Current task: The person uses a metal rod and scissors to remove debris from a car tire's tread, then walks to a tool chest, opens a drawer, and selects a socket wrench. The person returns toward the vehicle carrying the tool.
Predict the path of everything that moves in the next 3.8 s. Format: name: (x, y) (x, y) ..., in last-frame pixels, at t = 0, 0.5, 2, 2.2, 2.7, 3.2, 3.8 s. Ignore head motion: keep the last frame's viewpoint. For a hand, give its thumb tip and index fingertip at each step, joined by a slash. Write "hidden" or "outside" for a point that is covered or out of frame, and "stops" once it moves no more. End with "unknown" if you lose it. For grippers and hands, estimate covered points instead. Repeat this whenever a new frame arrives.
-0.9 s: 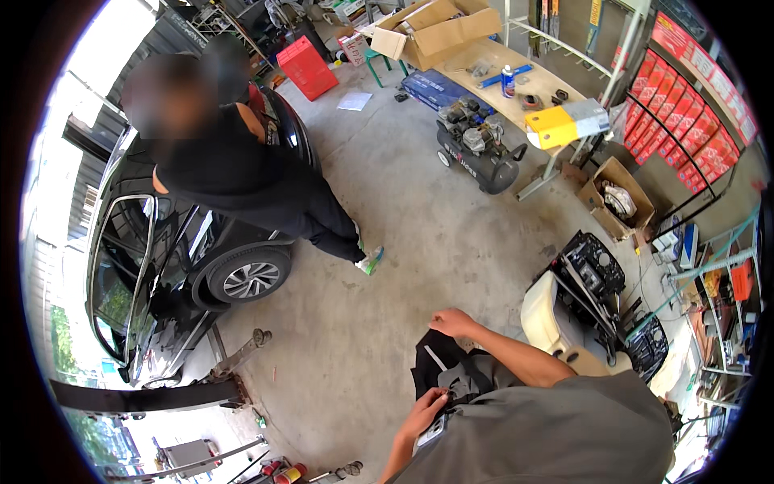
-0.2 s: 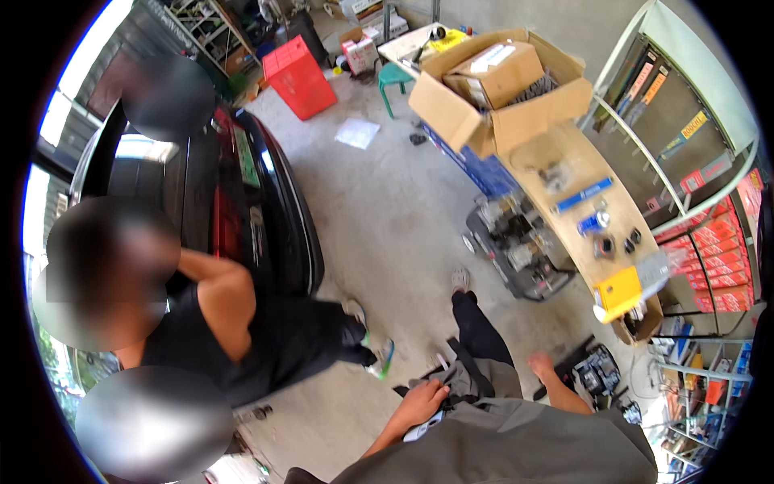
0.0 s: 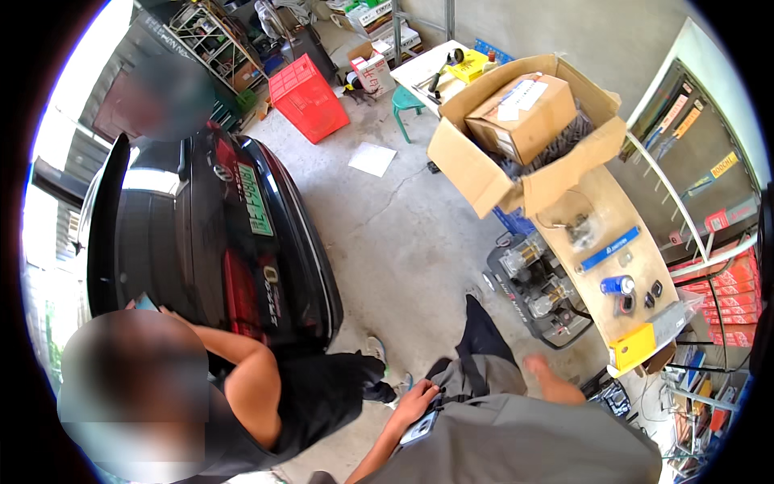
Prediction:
left hand: (438, 386)/(433, 388) (353, 266)/(355, 263) (255, 128)/(257, 129) (252, 136)/(253, 138) (238, 135)/(240, 136) (220, 142)/(223, 145) (218, 152)/(220, 151)
right hand: (523, 362)/(524, 359) (398, 216)/(403, 220) (318, 131)/(324, 134) (330, 136)/(332, 143) (276, 104)/(277, 107) (221, 126)/(223, 126) (206, 142)/(208, 143)

